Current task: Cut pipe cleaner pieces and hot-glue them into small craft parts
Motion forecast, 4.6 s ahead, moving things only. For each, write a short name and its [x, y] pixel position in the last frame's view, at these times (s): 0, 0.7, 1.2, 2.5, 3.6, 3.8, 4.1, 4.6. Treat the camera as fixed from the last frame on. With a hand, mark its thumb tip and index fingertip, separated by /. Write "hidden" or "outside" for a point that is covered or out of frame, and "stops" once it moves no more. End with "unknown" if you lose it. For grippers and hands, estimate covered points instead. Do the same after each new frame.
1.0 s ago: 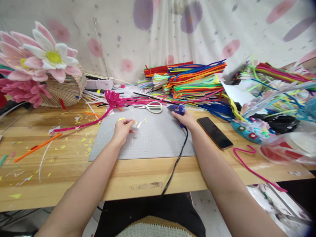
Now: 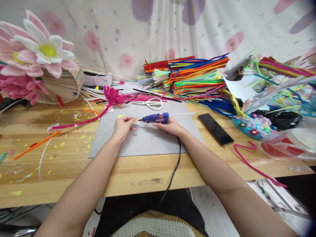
blue hot glue gun: [157, 118] [157, 119] [157, 118] [185, 105] [180, 109] stops
left hand: [137, 118]/[136, 119] [138, 118]/[136, 119] [138, 118]/[137, 120] [137, 118]/[135, 119] [135, 116]/[133, 119] [137, 117]/[134, 120] [137, 116]/[135, 119] [140, 118]/[134, 111]
right hand: [153, 124]/[153, 124] [153, 124]/[153, 123] [153, 124]/[152, 123] [176, 106]/[178, 113] [157, 121]/[163, 122] [137, 123]/[141, 121] [137, 120]/[139, 122] [138, 123]/[137, 125]

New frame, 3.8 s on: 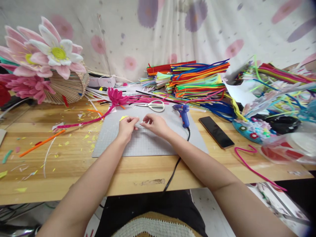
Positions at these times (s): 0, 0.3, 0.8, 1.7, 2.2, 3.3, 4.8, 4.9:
left hand: [140, 118]/[138, 121] [140, 117]/[138, 120] [143, 119]/[137, 112] [142, 120]/[135, 114] [139, 117]/[131, 114] [141, 118]/[135, 114] [141, 119]/[132, 115] [141, 119]/[131, 115]
right hand: [140, 124]/[144, 122] [140, 121]/[141, 123] [141, 124]/[139, 126] [139, 127]/[140, 127] [141, 118]/[141, 123] [139, 123]/[139, 123] [144, 120]/[143, 121] [146, 118]/[146, 119]

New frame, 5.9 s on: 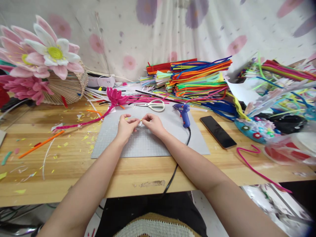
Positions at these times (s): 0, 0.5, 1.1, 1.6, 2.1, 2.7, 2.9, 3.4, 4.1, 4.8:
small white and yellow craft piece: [140, 121] [139, 121] [144, 113] [139, 111] [134, 109] [113, 110] hidden hidden hidden hidden
left hand: [140, 120]/[131, 116] [138, 119]/[129, 116] [144, 114]/[138, 106] unknown
right hand: [143, 120]/[143, 121] [156, 112]/[155, 115] [159, 111]/[162, 114] [158, 111]/[160, 116] [155, 112]/[152, 111] [157, 107]/[159, 117] [151, 117]/[154, 116] [149, 118]/[145, 111] [152, 115]/[148, 107] [147, 124]/[144, 114]

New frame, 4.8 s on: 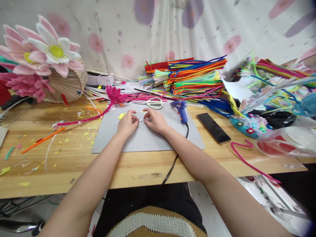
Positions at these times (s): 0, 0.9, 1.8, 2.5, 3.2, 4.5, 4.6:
blue hot glue gun: [181, 109] [181, 109] [181, 109] [180, 106] [155, 116] [156, 114] [157, 114]
left hand: [137, 122]/[136, 114] [137, 122]/[137, 114] [139, 119]/[140, 120] [135, 120]/[136, 120] stops
right hand: [146, 121]/[142, 112] [153, 110]/[157, 105] [149, 116]/[148, 109] [173, 109]/[177, 111] [152, 120]/[153, 120] [153, 119]/[153, 118] [154, 119]/[154, 118]

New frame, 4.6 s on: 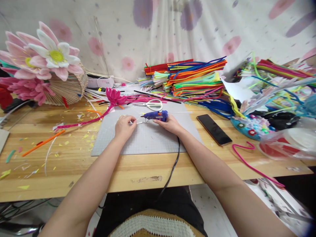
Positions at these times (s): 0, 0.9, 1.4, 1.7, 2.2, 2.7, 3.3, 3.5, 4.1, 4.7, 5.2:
blue hot glue gun: [157, 116] [154, 118] [160, 116] [182, 106] [181, 107] stops
short thin white stick: [139, 122] [137, 122] [136, 121] [135, 117] [117, 111] [117, 111] [115, 111] [119, 115] [139, 124] stops
small yellow cut piece: hidden hidden hidden hidden [123, 118] [123, 118] [124, 118] [129, 117] [144, 121] [140, 126] [139, 126]
left hand: [135, 121]/[136, 122] [135, 121]/[137, 122] [134, 120]/[135, 121] [134, 118]/[133, 119] [120, 113]/[119, 113] [118, 112]/[117, 112] [117, 113]/[116, 113] [120, 114]/[120, 115] [136, 128]/[137, 129] stops
right hand: [154, 121]/[154, 120] [152, 123]/[152, 122] [156, 120]/[157, 121] [176, 108]/[177, 113] [175, 110]/[179, 112] [155, 122]/[158, 124] [129, 117]/[123, 109] [134, 114]/[128, 107] [149, 121]/[143, 116] [142, 124]/[139, 119] [142, 125]/[138, 119]

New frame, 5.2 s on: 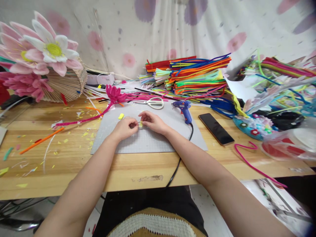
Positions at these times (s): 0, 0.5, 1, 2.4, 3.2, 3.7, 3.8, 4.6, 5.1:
short thin white stick: [139, 124] [139, 124] [140, 123] [140, 119] [140, 119] [141, 119] [141, 119] [140, 118] [142, 115]
small yellow cut piece: [140, 124] [141, 124] [141, 125] [141, 116] [142, 116] [143, 115] [142, 115] [142, 115] [144, 114]
left hand: [136, 128]/[138, 128] [136, 128]/[138, 129] [137, 128]/[139, 128] [139, 117]/[132, 113] [140, 116]/[131, 112] [141, 119]/[133, 110] [141, 119]/[133, 109] [141, 116]/[132, 109] [141, 115]/[132, 108]
right hand: [143, 123]/[139, 117] [143, 123]/[139, 117] [144, 124]/[139, 117] [142, 117]/[144, 109] [141, 119]/[144, 108] [143, 119]/[146, 110] [143, 118]/[146, 110] [142, 120]/[143, 110] [142, 115]/[145, 110]

